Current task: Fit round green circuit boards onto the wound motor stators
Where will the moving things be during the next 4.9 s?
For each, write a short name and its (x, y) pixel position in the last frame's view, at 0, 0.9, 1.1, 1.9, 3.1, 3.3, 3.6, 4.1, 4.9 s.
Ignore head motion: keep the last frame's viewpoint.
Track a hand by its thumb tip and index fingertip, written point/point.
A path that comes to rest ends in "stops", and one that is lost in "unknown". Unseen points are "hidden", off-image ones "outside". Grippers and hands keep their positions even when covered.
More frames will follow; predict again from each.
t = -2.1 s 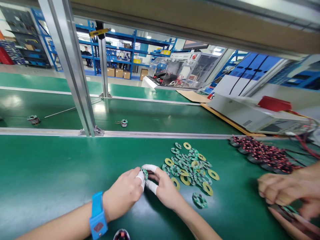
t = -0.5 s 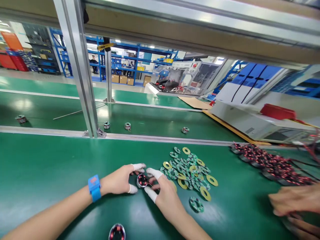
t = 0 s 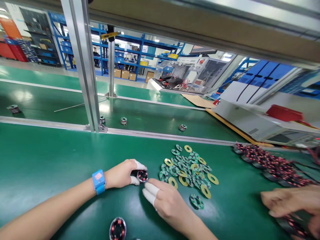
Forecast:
round green circuit board: hidden (151, 166) (150, 166) (143, 169) (142, 168) (143, 168) (144, 168) (144, 169) (141, 169)
left hand: (140, 184)/(149, 175) (148, 168)/(145, 178) (149, 171)/(145, 173) (148, 180)/(138, 174) (148, 180)/(139, 174) (147, 180)/(139, 174) (147, 180)/(139, 175) (139, 179)/(145, 174) (141, 188)/(145, 165)
right hand: (148, 194)/(142, 197) (152, 171)/(148, 163) (150, 173)/(149, 161) (145, 177)/(142, 166) (143, 176)/(143, 167) (142, 176)/(142, 166) (143, 177)/(140, 170) (148, 180)/(142, 166) (150, 232)/(142, 229)

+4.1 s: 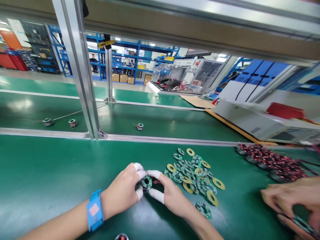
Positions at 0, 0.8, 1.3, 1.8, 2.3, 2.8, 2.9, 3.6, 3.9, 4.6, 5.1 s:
copper-wound motor stator: (146, 184) (143, 184) (154, 134) (143, 130) stops
round green circuit board: (146, 182) (142, 182) (155, 132) (144, 128) stops
copper-wound motor stator: hidden hidden (151, 210) (147, 194) (144, 189) (142, 182) stops
round green circuit board: hidden hidden hidden hidden hidden hidden (165, 175) (152, 179) (153, 174) (144, 179) (144, 179)
left hand: (142, 189)/(148, 183) (144, 199)/(147, 173) (156, 139)/(155, 137) (138, 176)/(152, 160) (146, 200)/(151, 190) (136, 187)/(148, 170) (135, 177)/(146, 165) (152, 181)/(147, 185) (147, 194)/(140, 179) (149, 189)/(138, 182) (148, 189)/(139, 182)
right hand: (151, 190)/(144, 175) outside (206, 127)/(204, 131) (151, 202)/(145, 185) (150, 205)/(145, 210) (173, 175)/(161, 170) (169, 173)/(161, 171) (152, 187)/(151, 172) (150, 179)/(146, 172) (145, 185)/(142, 172) (145, 185)/(143, 174)

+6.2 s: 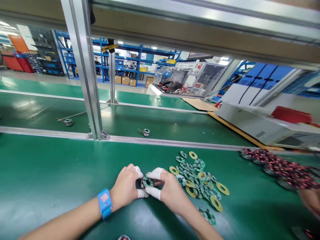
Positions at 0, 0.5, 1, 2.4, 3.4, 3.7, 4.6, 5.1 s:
copper-wound motor stator: (144, 184) (145, 184) (145, 185) (145, 183) (151, 182) (152, 183) (154, 184) (151, 184)
round green circuit board: (147, 182) (146, 178) (146, 180) (145, 177) (153, 177) (154, 178) (156, 181) (151, 180)
left hand: (150, 194)/(141, 184) (150, 198)/(143, 185) (151, 195)/(143, 187) (152, 194)/(144, 187) (148, 201)/(150, 185) (153, 196)/(147, 190) (147, 193)/(146, 201) (149, 200)/(149, 203)
right hand: (148, 189)/(143, 181) (149, 189)/(144, 181) (148, 190)/(143, 181) (149, 191)/(147, 180) (150, 192)/(146, 181) (149, 191)/(147, 182) (151, 196)/(148, 180) (155, 194)/(148, 178)

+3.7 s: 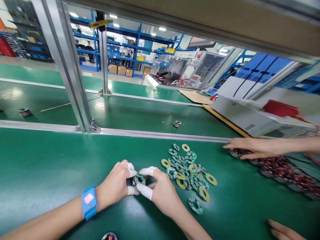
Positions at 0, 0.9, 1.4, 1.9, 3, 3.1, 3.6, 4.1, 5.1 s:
copper-wound motor stator: (139, 181) (140, 185) (136, 185) (116, 192) (91, 125) stops
round green circuit board: (139, 179) (141, 183) (136, 182) (117, 189) (91, 122) stops
copper-wound motor stator: (109, 237) (109, 237) (109, 237) (109, 237) (134, 186) (134, 184) (131, 182) (134, 183) (134, 182)
round green circuit board: hidden hidden hidden hidden hidden hidden hidden (155, 167) (148, 172)
left hand: (143, 190)/(138, 184) (137, 188)/(136, 195) (138, 194)/(139, 196) (132, 188)/(137, 171) (121, 183)/(137, 161) (126, 196)/(142, 168) (132, 191)/(138, 184) (132, 172)/(138, 167) (138, 198)/(131, 179)
right hand: (139, 185)/(137, 176) (141, 190)/(138, 175) (144, 188)/(138, 172) (143, 174)/(143, 174) (136, 194)/(129, 181) (140, 192)/(134, 174) (135, 204)/(131, 198) (159, 167)/(153, 164) (146, 177)/(146, 169)

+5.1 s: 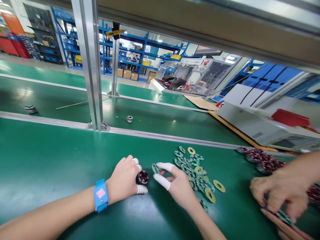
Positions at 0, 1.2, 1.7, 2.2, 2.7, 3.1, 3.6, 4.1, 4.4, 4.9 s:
round green circuit board: (157, 169) (145, 176) (156, 169) (156, 171) (155, 172) (155, 174) (157, 173) (147, 178) stops
left hand: (147, 194)/(139, 175) (149, 185)/(138, 177) (146, 191)/(139, 176) (143, 171)/(141, 174) (140, 171)/(140, 177) (144, 172)/(140, 170) (147, 194)/(142, 180) (148, 190)/(139, 182) stops
right hand: (155, 174)/(154, 167) (147, 182)/(144, 170) (155, 176)/(153, 166) (147, 171)/(146, 171) (147, 174)/(146, 180) (159, 172)/(156, 165) (158, 178)/(156, 168) (148, 184)/(145, 172) stops

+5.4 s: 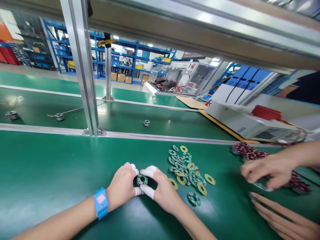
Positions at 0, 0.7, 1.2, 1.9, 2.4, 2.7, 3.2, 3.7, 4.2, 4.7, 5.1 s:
copper-wound motor stator: (140, 181) (146, 178) (141, 180) (151, 127) (144, 127) stops
round green circuit board: (142, 179) (146, 176) (141, 178) (151, 125) (144, 125) stops
round green circuit board: hidden hidden hidden hidden hidden hidden hidden (147, 172) (150, 177) (152, 182) (154, 186)
left hand: (143, 190)/(137, 182) (140, 191)/(142, 191) (135, 188)/(139, 172) (155, 126)/(153, 124) (128, 182)/(143, 166) (139, 190)/(148, 183) (134, 189)/(145, 175) (142, 171)/(140, 180) (140, 174)/(138, 178) (137, 175)/(136, 181) (143, 177)/(137, 173)
right hand: (143, 185)/(138, 175) (147, 186)/(139, 173) (143, 237)/(137, 238) (293, 203)/(263, 195) (142, 191)/(141, 174) (143, 190)/(135, 186) (173, 191)/(167, 179) (149, 171)/(144, 168) (147, 174)/(144, 176) (143, 179)/(142, 182) (159, 185)/(156, 172)

